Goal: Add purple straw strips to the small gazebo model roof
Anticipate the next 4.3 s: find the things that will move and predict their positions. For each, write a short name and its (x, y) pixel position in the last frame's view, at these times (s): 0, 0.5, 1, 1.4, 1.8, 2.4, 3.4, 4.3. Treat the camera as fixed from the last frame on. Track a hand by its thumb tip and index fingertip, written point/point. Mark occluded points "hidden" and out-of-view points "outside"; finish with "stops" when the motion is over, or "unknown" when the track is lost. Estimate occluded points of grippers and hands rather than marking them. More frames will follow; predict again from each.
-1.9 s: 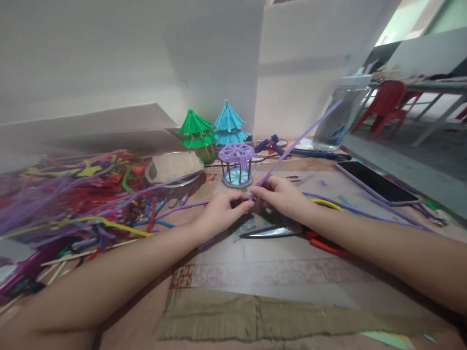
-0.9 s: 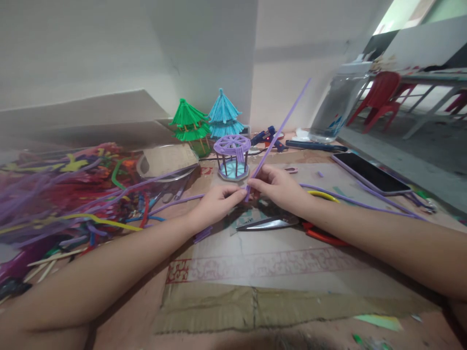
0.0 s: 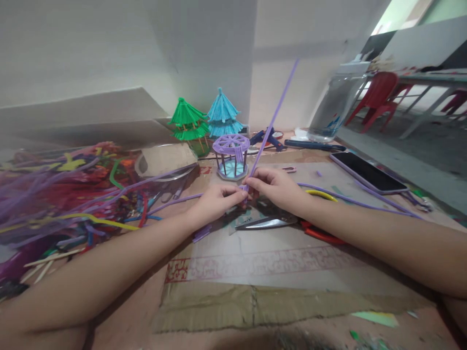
long purple pipe cleaner: (272, 123) (273, 119) (271, 117) (273, 109) (259, 128) (262, 126) (273, 126) (289, 108)
left hand: (249, 193)/(247, 207) (249, 193)/(247, 204) (249, 194)/(249, 207) (249, 192)/(249, 205) (248, 193)/(250, 206) (249, 192)/(250, 207) (252, 203)/(246, 201) (250, 195)/(252, 197)

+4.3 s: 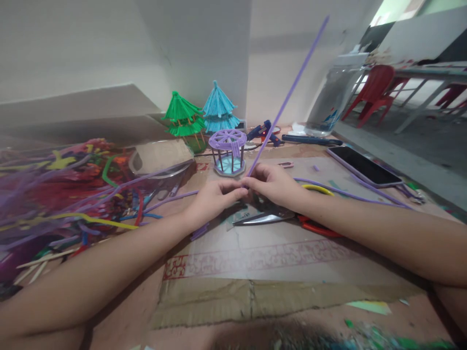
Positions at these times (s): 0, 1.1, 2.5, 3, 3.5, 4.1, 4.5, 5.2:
long purple pipe cleaner: (285, 101) (291, 106) (242, 90) (297, 42) (350, 63) (322, 82) (324, 77) (261, 138)
red and yellow handled scissors: (293, 216) (293, 216) (298, 197) (290, 188) (289, 197) stops
left hand: (247, 190)/(249, 193) (247, 185)/(247, 195) (228, 163)/(226, 171) (235, 173)/(232, 179) (244, 187)/(243, 192) stops
right hand: (242, 180)/(243, 184) (241, 180)/(242, 183) (289, 206)/(274, 199) (284, 207)/(274, 191) (276, 217)/(272, 201) (279, 216)/(273, 202) (281, 221)/(272, 201) (275, 214)/(273, 204)

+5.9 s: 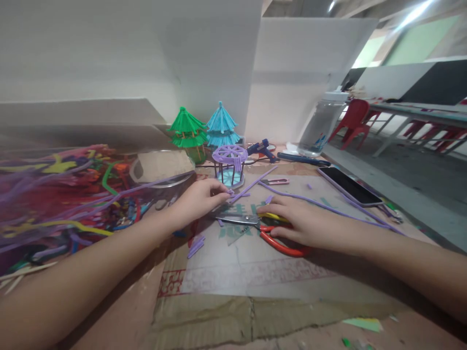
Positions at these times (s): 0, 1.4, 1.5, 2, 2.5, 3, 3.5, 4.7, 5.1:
long purple pipe cleaner: (255, 183) (277, 140) (256, 158) (252, 141) (261, 152) (259, 141) (263, 142) (262, 139) (264, 145)
left hand: (230, 195)/(229, 197) (245, 201)/(247, 206) (247, 202)/(248, 207) (248, 203)/(248, 206) (247, 200)/(247, 205) (248, 203)/(249, 205) (247, 202)/(247, 204) (250, 207)/(249, 209) (249, 206)/(249, 206)
right hand: (270, 232)/(256, 217) (248, 191)/(243, 190) (246, 191)/(243, 191) (246, 190)/(250, 185) (243, 193)/(249, 197) stops

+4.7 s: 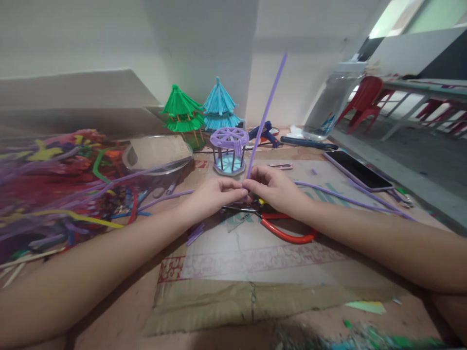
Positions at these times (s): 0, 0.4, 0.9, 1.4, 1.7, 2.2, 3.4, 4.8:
long purple pipe cleaner: (265, 118) (268, 125) (281, 115) (278, 116) (244, 141) (250, 136) (241, 135) (271, 127)
right hand: (242, 182)/(246, 186) (242, 182)/(247, 183) (243, 182)/(246, 183) (242, 182)/(248, 183) (239, 200)/(251, 185) (241, 199)/(250, 191) (240, 197)/(246, 192) (240, 183)/(250, 182)

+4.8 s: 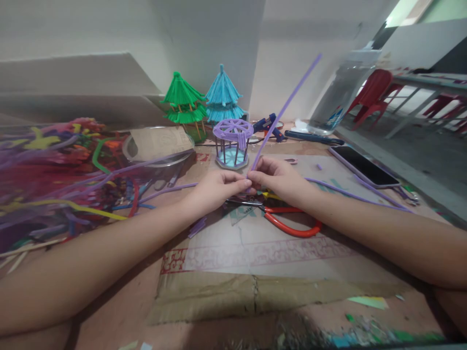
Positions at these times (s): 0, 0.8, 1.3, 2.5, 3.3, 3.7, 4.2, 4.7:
long purple pipe cleaner: (279, 118) (247, 98) (246, 109) (278, 76) (267, 92) (296, 109) (270, 130) (278, 111)
left hand: (255, 183)/(255, 187) (248, 173)/(247, 177) (252, 176)/(251, 182) (245, 180)/(249, 179) (243, 177)/(246, 177) (249, 182)/(249, 192) stops
right hand: (244, 177)/(253, 176) (249, 168)/(251, 178) (240, 195)/(252, 190) (251, 174)/(250, 177) (252, 172)/(253, 175) (248, 175)/(249, 178) stops

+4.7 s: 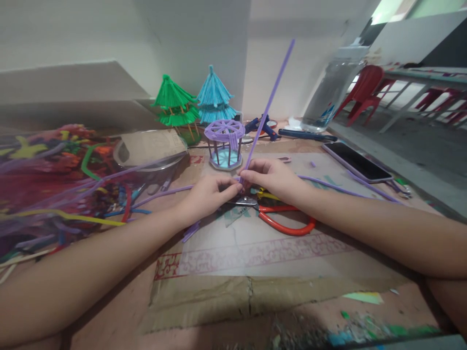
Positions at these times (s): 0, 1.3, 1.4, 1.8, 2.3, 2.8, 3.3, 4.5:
long purple pipe cleaner: (267, 110) (267, 108) (268, 107) (276, 109) (244, 105) (231, 31) outside (279, 92)
red and yellow handled scissors: (258, 205) (258, 205) (258, 205) (258, 205) (261, 204) (253, 200) (281, 163) (268, 181)
left hand: (242, 186)/(244, 194) (245, 187)/(245, 190) (245, 187)/(246, 189) (245, 186)/(247, 192) (236, 174)/(235, 185) (212, 147)/(214, 162) (190, 125)/(196, 143) (219, 174)/(223, 185)
right hand: (239, 176)/(241, 179) (238, 179)/(243, 184) (237, 179)/(243, 183) (237, 181)/(240, 185) (284, 206)/(268, 197) (270, 202)/(256, 200) (271, 180)/(266, 167) (256, 196)/(256, 187)

